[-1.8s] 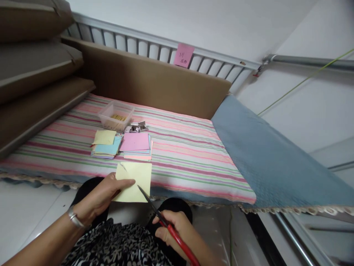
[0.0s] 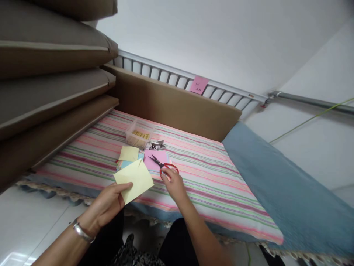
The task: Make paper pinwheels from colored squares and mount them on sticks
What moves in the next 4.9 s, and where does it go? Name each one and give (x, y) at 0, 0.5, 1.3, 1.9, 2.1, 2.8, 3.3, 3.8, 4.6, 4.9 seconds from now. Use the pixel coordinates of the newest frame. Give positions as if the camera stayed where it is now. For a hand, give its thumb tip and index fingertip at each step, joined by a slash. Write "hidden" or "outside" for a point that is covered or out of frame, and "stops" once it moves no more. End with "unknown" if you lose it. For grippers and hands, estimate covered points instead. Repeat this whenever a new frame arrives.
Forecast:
yellow paper square (pinwheel): (134, 181) (147, 191) (148, 197) (152, 210) (153, 210) (155, 210) (155, 210) (157, 212) (160, 226) (163, 212)
left hand: (135, 184)/(138, 174) (148, 193)/(150, 179) (148, 196)/(150, 186) (155, 206)/(157, 191) (156, 206)/(157, 193) (158, 207)/(161, 197) (160, 210)/(162, 202) (163, 211)/(165, 206) (163, 229)/(164, 224) (155, 204)/(159, 198)
right hand: (163, 175)/(161, 171) (160, 210)/(149, 205) (176, 208)/(173, 197) (173, 220)/(165, 217) (172, 224)/(165, 224) (170, 229)/(164, 230) (162, 215)/(161, 216) (164, 210)/(164, 213) (163, 226)/(154, 203) (166, 210)/(164, 188)

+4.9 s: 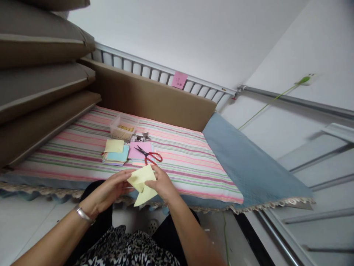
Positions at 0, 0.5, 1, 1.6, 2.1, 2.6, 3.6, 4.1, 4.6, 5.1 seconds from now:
yellow paper square (pinwheel): (143, 184) (139, 180) (133, 178) (137, 182) (138, 184) (138, 186) (141, 185) (135, 182) (135, 182) (138, 186)
left hand: (135, 177)/(139, 174) (141, 180)/(143, 177) (135, 178)/(137, 177) (139, 183)/(141, 182) (141, 186)/(142, 185) (138, 189)/(140, 188) (142, 186)/(144, 185) (137, 181)/(137, 182) (136, 183)/(135, 186) (141, 186)/(143, 184)
right hand: (145, 183)/(144, 167) (141, 179)/(143, 166) (150, 196)/(141, 187) (142, 189)/(140, 189) (142, 188)/(141, 189) (147, 184)/(147, 175) (143, 182)/(146, 169) (149, 187)/(150, 173) (147, 193)/(142, 192) (143, 189)/(141, 189)

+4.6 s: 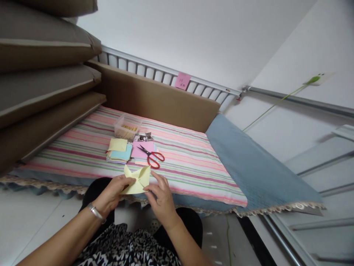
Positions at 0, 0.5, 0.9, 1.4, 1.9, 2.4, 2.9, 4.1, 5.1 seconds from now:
yellow paper square (pinwheel): (137, 180) (139, 183) (139, 184) (138, 186) (144, 194) (147, 187) (144, 183) (141, 183) (142, 187)
left hand: (138, 180)/(137, 183) (143, 184)/(145, 182) (143, 186)/(145, 184) (142, 186)/(144, 186) (144, 196)/(145, 197) (144, 183)/(145, 177) (147, 182)/(149, 181) (144, 184)/(144, 182) (149, 188)/(150, 186)
right hand: (148, 191)/(143, 189) (145, 186)/(143, 186) (145, 186)/(144, 186) (145, 187)/(147, 179) (148, 195)/(144, 170) (151, 186)/(158, 163) (147, 181)/(157, 164) (149, 191)/(146, 191) (150, 186)/(148, 188)

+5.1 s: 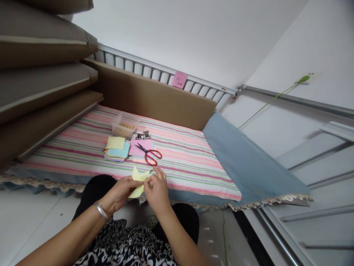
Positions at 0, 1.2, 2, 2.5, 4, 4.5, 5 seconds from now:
yellow paper square (pinwheel): (140, 182) (125, 130) (111, 119) (106, 120) (120, 123) (123, 125) (124, 125)
left hand: (146, 183)/(148, 181) (132, 136)/(132, 137) (113, 122)/(113, 118) (109, 123)/(108, 120) (121, 125)/(121, 122) (124, 127)/(124, 124) (125, 128)/(126, 124)
right hand: (148, 182)/(146, 184) (145, 148)/(143, 148) (137, 137)/(140, 137) (138, 137)/(140, 138) (141, 152)/(139, 154) (142, 151)/(139, 151) (140, 154)/(138, 154)

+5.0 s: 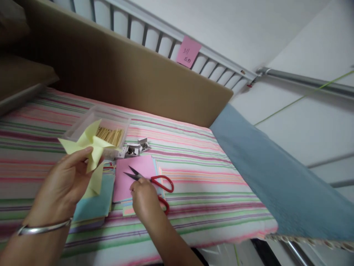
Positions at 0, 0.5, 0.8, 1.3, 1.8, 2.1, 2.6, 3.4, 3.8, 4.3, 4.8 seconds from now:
yellow paper square (pinwheel): (92, 147) (104, 151) (105, 151) (104, 152) (104, 153) (104, 153) (106, 154) (122, 161) (141, 173) stops
small metal pin: (132, 194) (132, 194) (132, 194) (132, 194) (132, 194) (132, 194) (132, 194) (147, 177) (147, 176) stops
left hand: (96, 152)/(97, 144) (107, 155)/(105, 147) (108, 155)/(105, 151) (108, 155)/(105, 151) (108, 155)/(105, 153) (107, 155)/(106, 151) (109, 155)/(109, 152) (127, 162)/(125, 161) (146, 172)/(146, 167) (144, 171)/(144, 168) (146, 172)/(147, 166)
right hand: (135, 193)/(131, 191) (136, 190)/(130, 191) (137, 189)/(131, 191) (139, 191)/(132, 194) (138, 187)/(132, 189) (142, 193)/(133, 194) (139, 186)/(132, 187) (149, 177)/(147, 178) stops

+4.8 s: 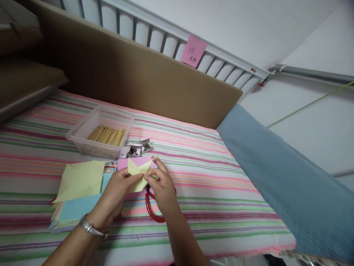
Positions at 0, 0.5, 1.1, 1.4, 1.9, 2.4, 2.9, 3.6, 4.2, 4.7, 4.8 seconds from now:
yellow paper square (pinwheel): (140, 174) (141, 174) (142, 175) (144, 176) (144, 177) (142, 176) (143, 178) (142, 177) (112, 169) (76, 174) (76, 175)
left hand: (145, 173)/(147, 167) (146, 175)/(146, 170) (147, 174)/(146, 172) (148, 176)/(149, 171) (150, 175)/(150, 173) (147, 175)/(148, 171) (148, 175)/(147, 171) (147, 175)/(146, 172) (113, 168)/(123, 163) (71, 177)/(85, 169) (73, 177)/(85, 168)
right hand: (147, 177)/(145, 178) (147, 177)/(147, 178) (148, 176)/(150, 179) (149, 177)/(151, 180) (149, 177)/(151, 179) (147, 176)/(150, 174) (144, 178)/(143, 173) (143, 180)/(143, 173) (126, 135)/(126, 135) (92, 143)/(92, 143) (93, 144)/(92, 143)

